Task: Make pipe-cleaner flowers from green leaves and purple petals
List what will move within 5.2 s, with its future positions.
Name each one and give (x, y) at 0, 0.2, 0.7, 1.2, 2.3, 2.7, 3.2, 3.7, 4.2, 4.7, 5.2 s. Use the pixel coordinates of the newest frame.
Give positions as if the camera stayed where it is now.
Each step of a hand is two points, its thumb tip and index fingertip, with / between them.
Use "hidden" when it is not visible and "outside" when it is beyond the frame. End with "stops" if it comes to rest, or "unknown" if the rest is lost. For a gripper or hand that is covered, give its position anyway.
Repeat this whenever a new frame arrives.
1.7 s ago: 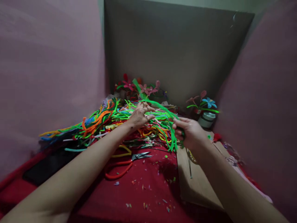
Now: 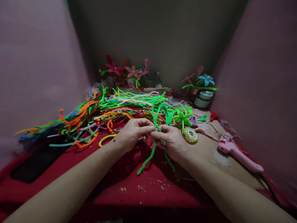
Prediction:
bunch of green pipe cleaners: (156, 129) (156, 129) (156, 129) (160, 126) (161, 125) (162, 125) (161, 124) (164, 124) (165, 121) (169, 118) (175, 114)
left hand: (157, 129)/(154, 130) (156, 129)/(155, 130) (157, 130)/(156, 131) (155, 130)/(159, 128) (155, 135)/(156, 136) (156, 132)/(160, 135) (157, 134)/(155, 134) (158, 133)/(154, 132) (157, 130)/(154, 133) (158, 130)/(157, 134) (158, 133)/(156, 138)
right hand: (151, 133)/(156, 133) (152, 134)/(156, 133) (155, 128)/(159, 131) (159, 125)/(163, 128) (159, 125)/(164, 127) (161, 121)/(166, 124) (160, 124)/(163, 126) (161, 123)/(166, 128) (165, 117)/(172, 120) (170, 113)/(177, 118) (181, 106)/(189, 110)

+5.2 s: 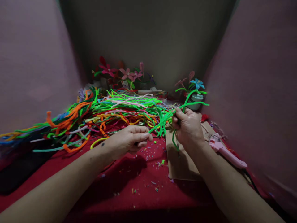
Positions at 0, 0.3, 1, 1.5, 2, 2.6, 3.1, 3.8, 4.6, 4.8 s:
bunch of green pipe cleaners: (169, 116) (172, 115) (173, 113) (159, 124) (161, 127) (155, 116) (145, 126) (147, 113) (149, 127) (149, 127)
left hand: (152, 134)/(150, 140) (151, 134)/(147, 135) (140, 128)/(137, 133) (154, 129)/(154, 134) (158, 135)/(156, 138) (151, 124)/(148, 130) (148, 123)/(151, 126) (139, 114)/(138, 116) (149, 129)/(149, 129) (150, 129)/(150, 132)
right hand: (174, 108)/(181, 112) (182, 106)/(188, 110) (177, 108)/(184, 110) (157, 122)/(164, 125) (162, 116)/(167, 121) (160, 116)/(161, 120) (148, 135)/(141, 141) (158, 122)/(159, 124) (151, 128)/(151, 132) (151, 128)/(151, 134)

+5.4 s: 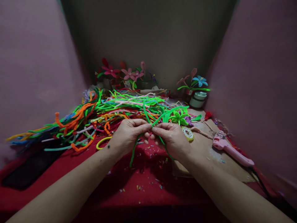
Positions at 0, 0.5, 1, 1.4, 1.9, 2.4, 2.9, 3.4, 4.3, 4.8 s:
bunch of green pipe cleaners: (152, 126) (139, 114) (142, 115) (150, 123) (151, 127) (165, 148) (170, 141) (161, 139) (160, 135) (163, 138)
left hand: (153, 127)/(153, 133) (138, 114)/(135, 118) (142, 116)/(141, 122) (151, 126)/(151, 132) (154, 131)/(152, 122) (158, 124)/(157, 130) (128, 95)/(130, 101) (158, 143)/(167, 129) (157, 139)/(161, 139) (161, 138)/(159, 140)
right hand: (152, 128)/(153, 133) (158, 122)/(159, 127) (149, 127)/(144, 126) (151, 125)/(150, 131) (153, 128)/(151, 137) (165, 145)/(165, 151) (169, 138)/(170, 146) (160, 133)/(166, 142) (162, 132)/(163, 133) (160, 143)/(162, 137)

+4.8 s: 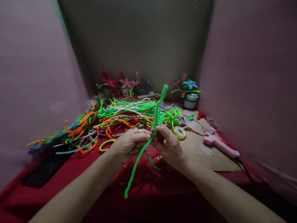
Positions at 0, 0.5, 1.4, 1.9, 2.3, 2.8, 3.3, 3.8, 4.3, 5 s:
bunch of green pipe cleaners: (153, 136) (151, 139) (162, 133) (158, 136) (155, 136) (151, 137) (149, 137) (157, 133) (154, 126) (150, 131)
left hand: (152, 136)/(150, 138) (154, 137)/(150, 140) (157, 137)/(162, 140) (151, 140)/(155, 142) unknown
right hand: (151, 140)/(152, 134) (156, 139)/(149, 136) (178, 115)/(172, 130) (214, 103)/(205, 122) (224, 105)/(226, 120) (151, 138)/(150, 147) (151, 143)/(157, 152) (160, 134)/(167, 142) (155, 125)/(155, 128) (158, 142)/(163, 152)

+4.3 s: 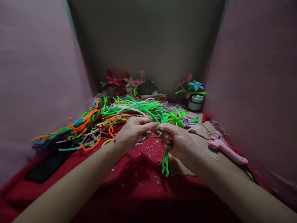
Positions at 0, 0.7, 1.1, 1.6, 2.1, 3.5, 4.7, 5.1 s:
bunch of green pipe cleaners: (159, 127) (154, 133) (154, 135) (153, 130) (156, 130) (155, 135) (154, 135) (153, 130)
left hand: (156, 124)/(156, 129) (150, 124)/(145, 130) (154, 130)/(150, 135) (151, 126)/(147, 128) (154, 127)/(156, 126) (152, 133)/(155, 136) (156, 136)/(148, 139) (152, 133)/(153, 130)
right hand: (160, 127)/(160, 130) (162, 144)/(167, 155) (158, 138)/(155, 146) (152, 131)/(153, 133) (157, 131)/(155, 133) (157, 137)/(157, 139) (158, 139)/(159, 148) (155, 132)/(156, 136)

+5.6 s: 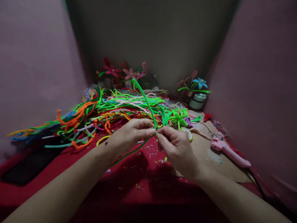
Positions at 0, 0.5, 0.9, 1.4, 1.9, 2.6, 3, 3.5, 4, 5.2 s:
bunch of green pipe cleaners: (155, 130) (154, 129) (148, 129) (150, 137) (149, 138) (154, 138) (154, 136) (155, 138) (152, 139) (149, 138)
left hand: (157, 133)/(153, 137) (155, 128)/(148, 135) (148, 127)/(140, 132) (151, 137)/(145, 141) (150, 135)/(147, 136) (151, 125)/(150, 126) (150, 125)/(152, 130) (152, 124)/(153, 126) (147, 118)/(145, 123) (146, 119)/(139, 130)
right hand: (157, 134)/(158, 145) (157, 131)/(157, 137) (156, 143)/(157, 150) (160, 135)/(149, 132) (157, 131)/(156, 137) (149, 130)/(148, 137) (148, 133)/(150, 135) (147, 133)/(150, 134) (146, 132)/(146, 133) (146, 139)/(145, 142)

